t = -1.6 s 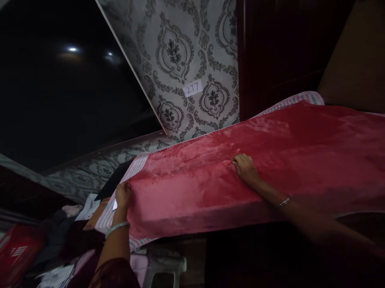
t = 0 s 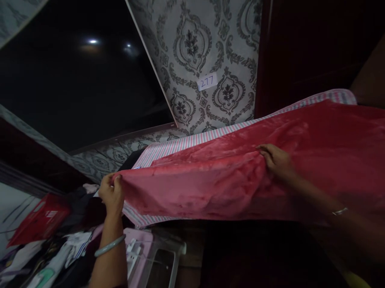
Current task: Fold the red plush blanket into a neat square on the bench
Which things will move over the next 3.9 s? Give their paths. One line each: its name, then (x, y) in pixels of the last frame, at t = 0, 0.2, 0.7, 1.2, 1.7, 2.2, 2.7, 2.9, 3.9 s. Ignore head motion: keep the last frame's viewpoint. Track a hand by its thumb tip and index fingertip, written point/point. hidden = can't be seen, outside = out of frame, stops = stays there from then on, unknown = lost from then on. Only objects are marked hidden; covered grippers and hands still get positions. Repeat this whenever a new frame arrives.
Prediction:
red plush blanket: (262, 172) (264, 172) (257, 173) (257, 165) (250, 160) (245, 157) (240, 157) (244, 154) (271, 154)
left hand: (118, 176)/(118, 177) (114, 175)/(113, 175) (96, 164)/(93, 163) (111, 142)/(111, 141) (149, 142)/(148, 142) (165, 142)/(163, 141) (165, 170)/(163, 170) (163, 180)/(162, 181) (162, 183)/(161, 184)
right hand: (261, 152)/(255, 150) (267, 149)/(262, 147) (310, 116)/(303, 112) unknown

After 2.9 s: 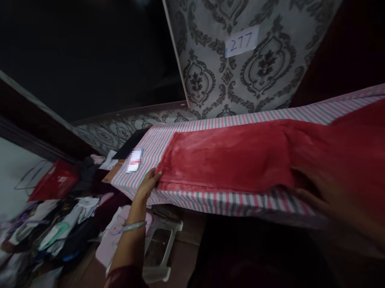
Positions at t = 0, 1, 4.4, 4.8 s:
red plush blanket: (277, 156) (322, 163) (322, 163) (319, 168)
right hand: (293, 186)/(289, 168) (328, 177)/(323, 170) (343, 190)/(324, 177) (341, 204)/(327, 199)

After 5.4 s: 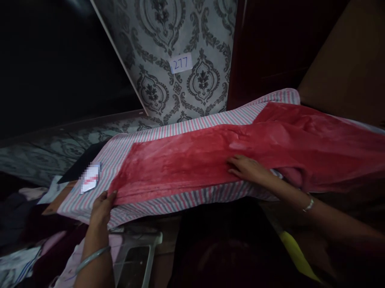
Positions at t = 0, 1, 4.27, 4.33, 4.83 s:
red plush blanket: (244, 150) (218, 161) (208, 136) stops
right hand: (230, 168)/(226, 165) (218, 131)/(220, 130) (327, 115)/(330, 108) (340, 116)/(348, 111) (334, 110)/(334, 120)

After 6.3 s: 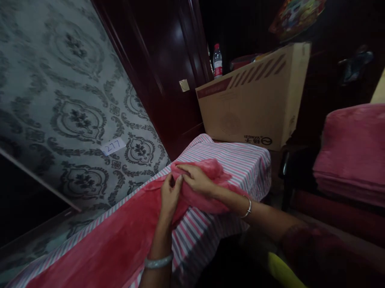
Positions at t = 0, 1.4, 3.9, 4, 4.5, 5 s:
red plush blanket: (147, 218) (145, 220) (183, 200) (182, 194) (184, 196) (181, 194)
left hand: (182, 176)/(181, 174) (167, 216)/(160, 204) (170, 176)/(171, 177) (170, 176)/(171, 177) (169, 175)/(169, 178) (161, 172)/(161, 173)
right hand: (182, 176)/(172, 167) (228, 188)/(224, 188) unknown

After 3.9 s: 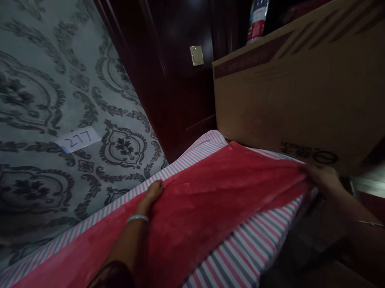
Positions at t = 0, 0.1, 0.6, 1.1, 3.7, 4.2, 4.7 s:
red plush blanket: (177, 224) (177, 221) (180, 220) (176, 215) (156, 219) (149, 217) (154, 223)
left hand: (163, 186)/(164, 187) (163, 186)/(164, 187) (161, 186)/(161, 189) (152, 180)/(152, 179) (159, 269)/(169, 253) unknown

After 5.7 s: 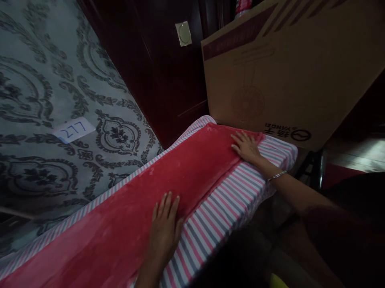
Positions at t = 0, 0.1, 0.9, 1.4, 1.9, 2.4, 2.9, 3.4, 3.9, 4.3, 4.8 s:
red plush blanket: (144, 208) (146, 208) (153, 195) (163, 190) (162, 193) (164, 199) (167, 195) (165, 203) (161, 201) (149, 213) (149, 216)
left hand: (177, 218)/(178, 200) (184, 218)/(186, 201) (174, 190)/(173, 179) (175, 193)/(175, 180) (176, 199)/(175, 183) (147, 187)/(141, 181) (149, 188)/(142, 181) (151, 185)/(143, 179) (151, 234)/(152, 221) (137, 273)/(142, 260) (138, 273)/(141, 260)
right hand: (233, 145)/(232, 138) (231, 150)/(228, 143) (209, 148)/(206, 142) (202, 136)/(200, 131) (204, 136)/(203, 132) (204, 136)/(204, 131) (206, 136)/(207, 132) (217, 143)/(217, 138) (215, 182)/(208, 172) (214, 190)/(204, 186) (194, 209)/(189, 205)

